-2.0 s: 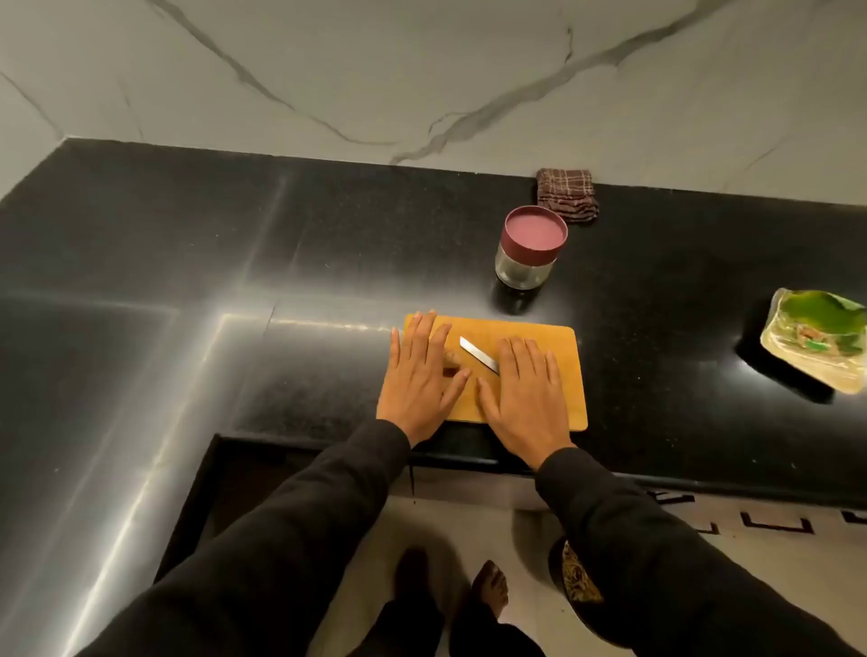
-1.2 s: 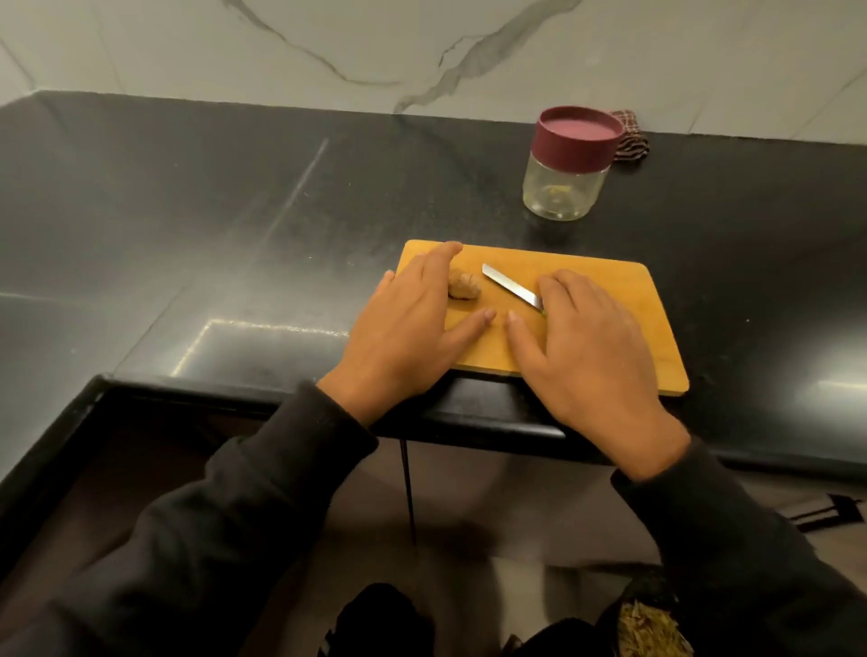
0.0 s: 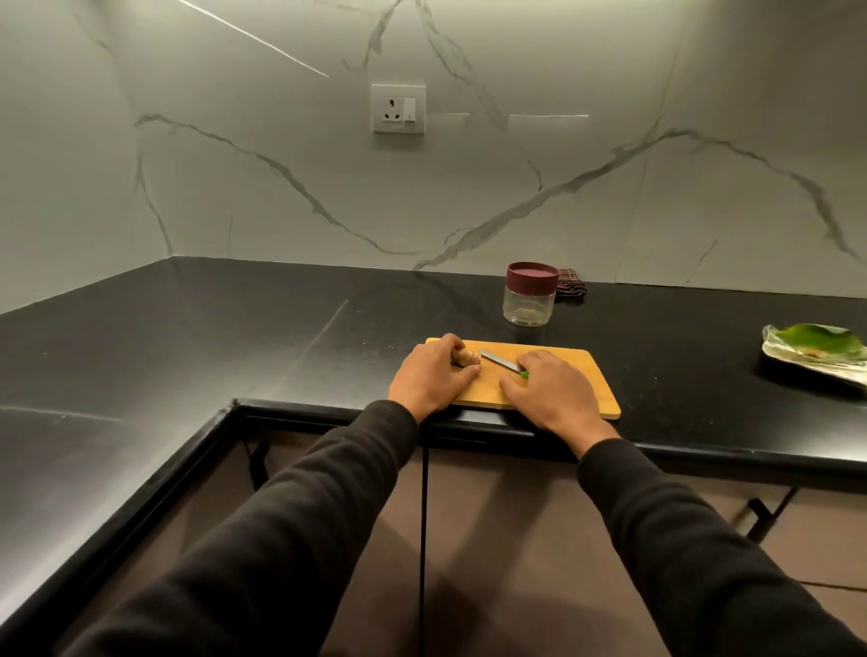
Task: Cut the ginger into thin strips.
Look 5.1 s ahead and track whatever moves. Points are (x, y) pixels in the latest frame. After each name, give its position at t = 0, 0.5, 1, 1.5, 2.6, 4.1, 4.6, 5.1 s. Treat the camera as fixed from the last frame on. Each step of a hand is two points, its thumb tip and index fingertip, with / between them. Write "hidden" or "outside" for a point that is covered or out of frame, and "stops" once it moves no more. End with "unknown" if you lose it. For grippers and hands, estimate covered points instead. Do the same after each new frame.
green-handled knife: (515, 368) (515, 373) (520, 375) (521, 341) (518, 365) (513, 369) (517, 375) (517, 376)
piece of ginger root: (465, 358) (463, 365) (464, 368) (473, 357) (481, 363) stops
left hand: (479, 366)/(463, 346) (467, 374)/(467, 354) (475, 366)/(466, 361) (472, 358)/(486, 346) (495, 370)/(495, 351) (492, 355)/(499, 349) stops
right hand: (504, 370)/(518, 362) (519, 377)/(518, 358) (525, 372)/(529, 366) (531, 345)/(531, 355) (519, 365)/(517, 339) (519, 385)/(515, 348) stops

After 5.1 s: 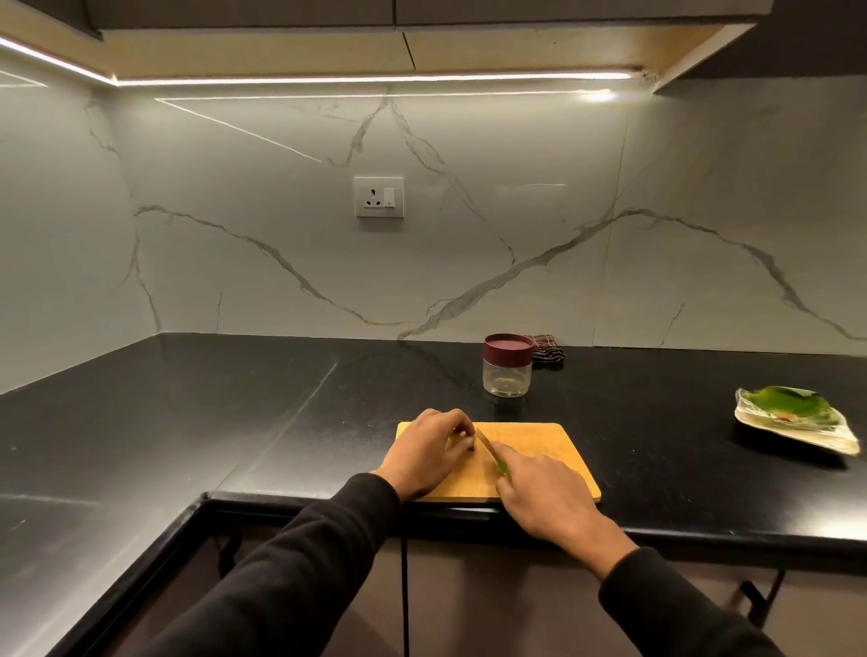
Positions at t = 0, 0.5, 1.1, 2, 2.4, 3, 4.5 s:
green-handled knife: (494, 455) (495, 457) (498, 458) (500, 452) (497, 453) (493, 456) (522, 467)
right hand: (494, 466)/(488, 425) (492, 467)/(488, 427) (498, 469)/(491, 428) (496, 459)/(487, 421) (491, 458)/(485, 421) (490, 458)/(483, 425) (526, 475)/(515, 432)

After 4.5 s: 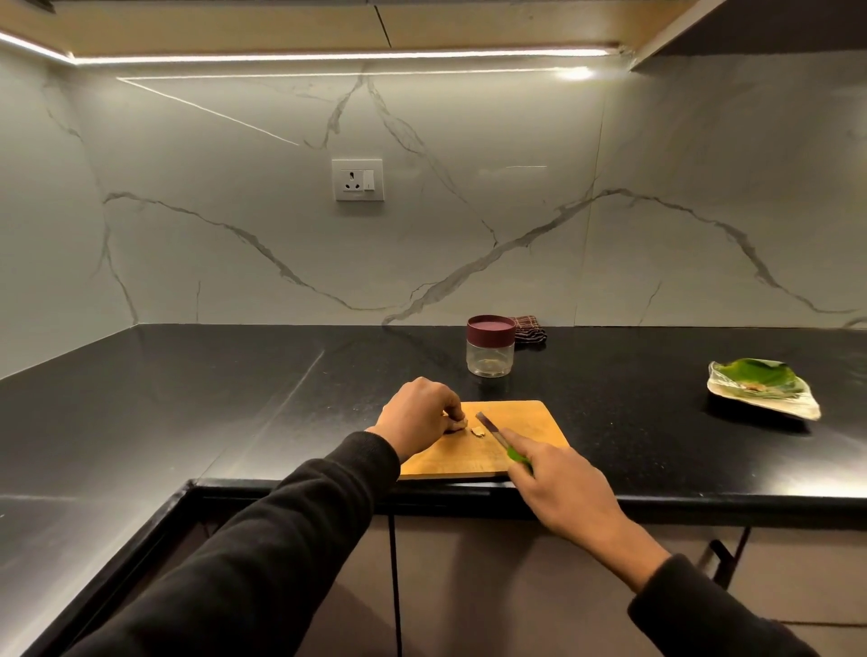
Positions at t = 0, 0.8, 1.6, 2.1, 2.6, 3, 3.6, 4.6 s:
green-handled knife: (504, 442) (497, 449) (473, 424) (469, 421) (472, 437) (491, 456) (495, 446) (463, 419)
right hand: (507, 449)/(497, 409) (500, 453)/(491, 410) (474, 428)/(465, 396) (470, 429)/(464, 398) (483, 460)/(472, 417) (498, 467)/(483, 427) (498, 454)/(490, 410) (468, 430)/(458, 396)

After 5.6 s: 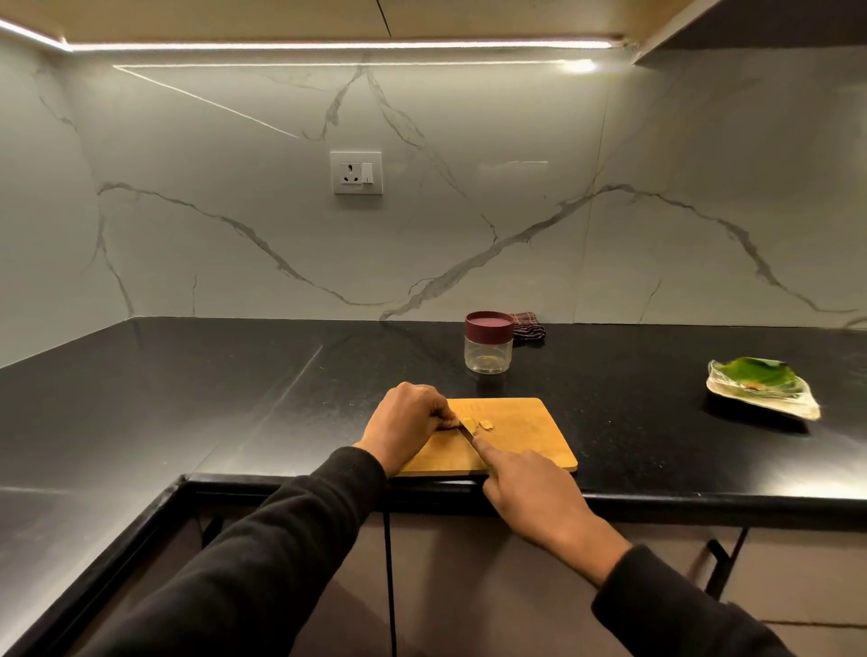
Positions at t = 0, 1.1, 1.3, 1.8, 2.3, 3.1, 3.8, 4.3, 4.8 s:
green-handled knife: (470, 439) (465, 426) (465, 425) (456, 414) (467, 435) (485, 448) (463, 430) (454, 420) (459, 434)
right hand: (486, 466)/(471, 420) (474, 435)/(462, 394) (471, 436)/(461, 394) (465, 431)/(455, 394) (480, 465)/(467, 417) (486, 458)/(477, 421) (465, 435)/(458, 392) (456, 427)/(450, 389) (471, 459)/(459, 412)

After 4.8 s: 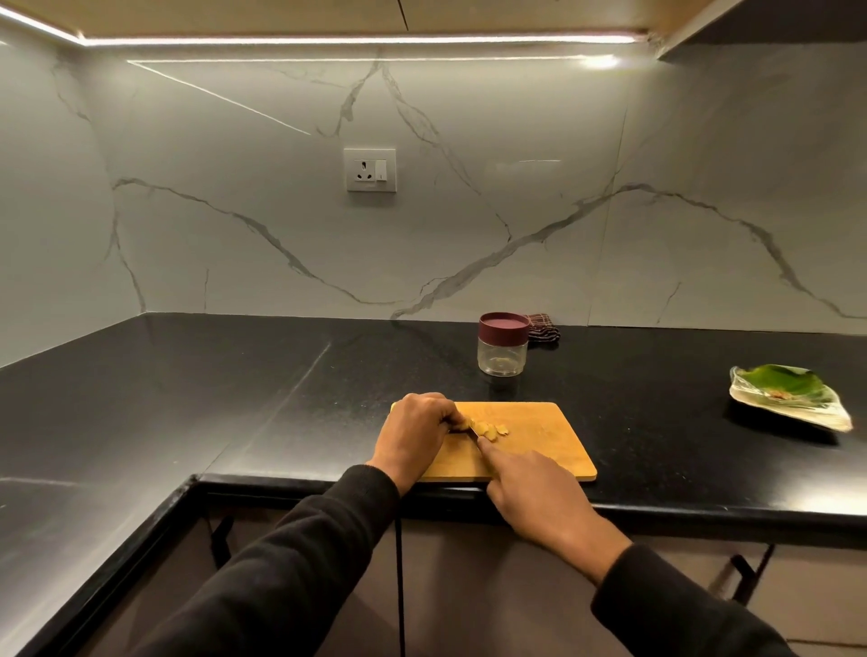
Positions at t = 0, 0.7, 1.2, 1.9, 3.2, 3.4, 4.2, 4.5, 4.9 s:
green-handled knife: (475, 439) (501, 445) (478, 433) (466, 423) (479, 437) (476, 437) (461, 420) (462, 419) (465, 428)
right hand: (488, 465)/(476, 417) (514, 452)/(496, 429) (481, 441)/(470, 396) (466, 433)/(460, 395) (480, 442)/(473, 397) (477, 443)/(470, 399) (467, 437)/(461, 393) (467, 438)/(461, 395) (471, 450)/(463, 406)

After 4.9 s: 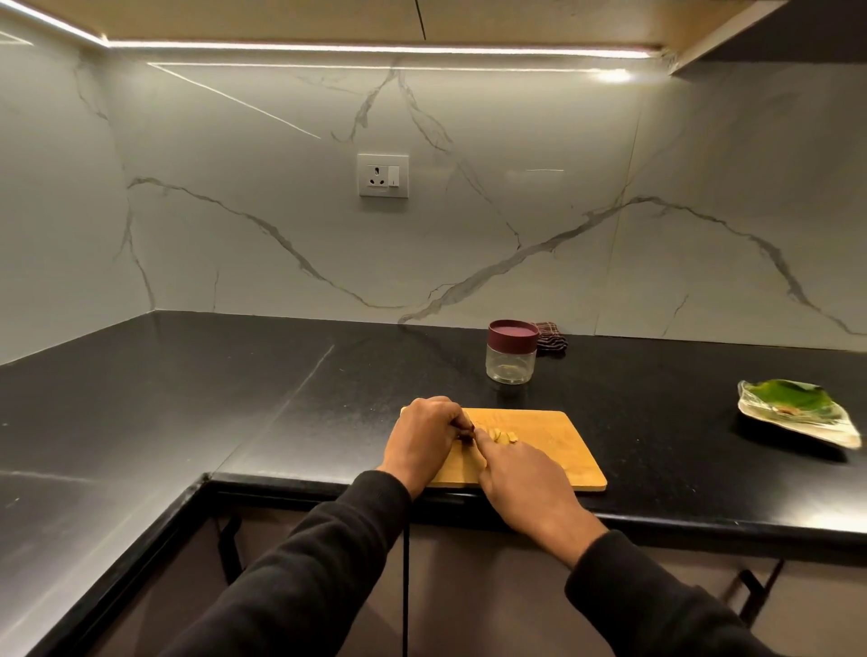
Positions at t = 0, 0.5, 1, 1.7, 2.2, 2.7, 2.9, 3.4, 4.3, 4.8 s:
green-handled knife: (475, 435) (494, 466) (497, 449) (477, 439) (478, 440) (476, 443) (490, 462) (501, 466) (484, 445) (474, 437)
right hand: (481, 457)/(473, 412) (496, 483)/(487, 436) (495, 461)/(493, 414) (479, 445)/(471, 402) (480, 449)/(472, 407) (483, 470)/(475, 423) (492, 478)/(481, 430) (504, 485)/(498, 442) (487, 453)/(481, 407) (478, 448)/(470, 404)

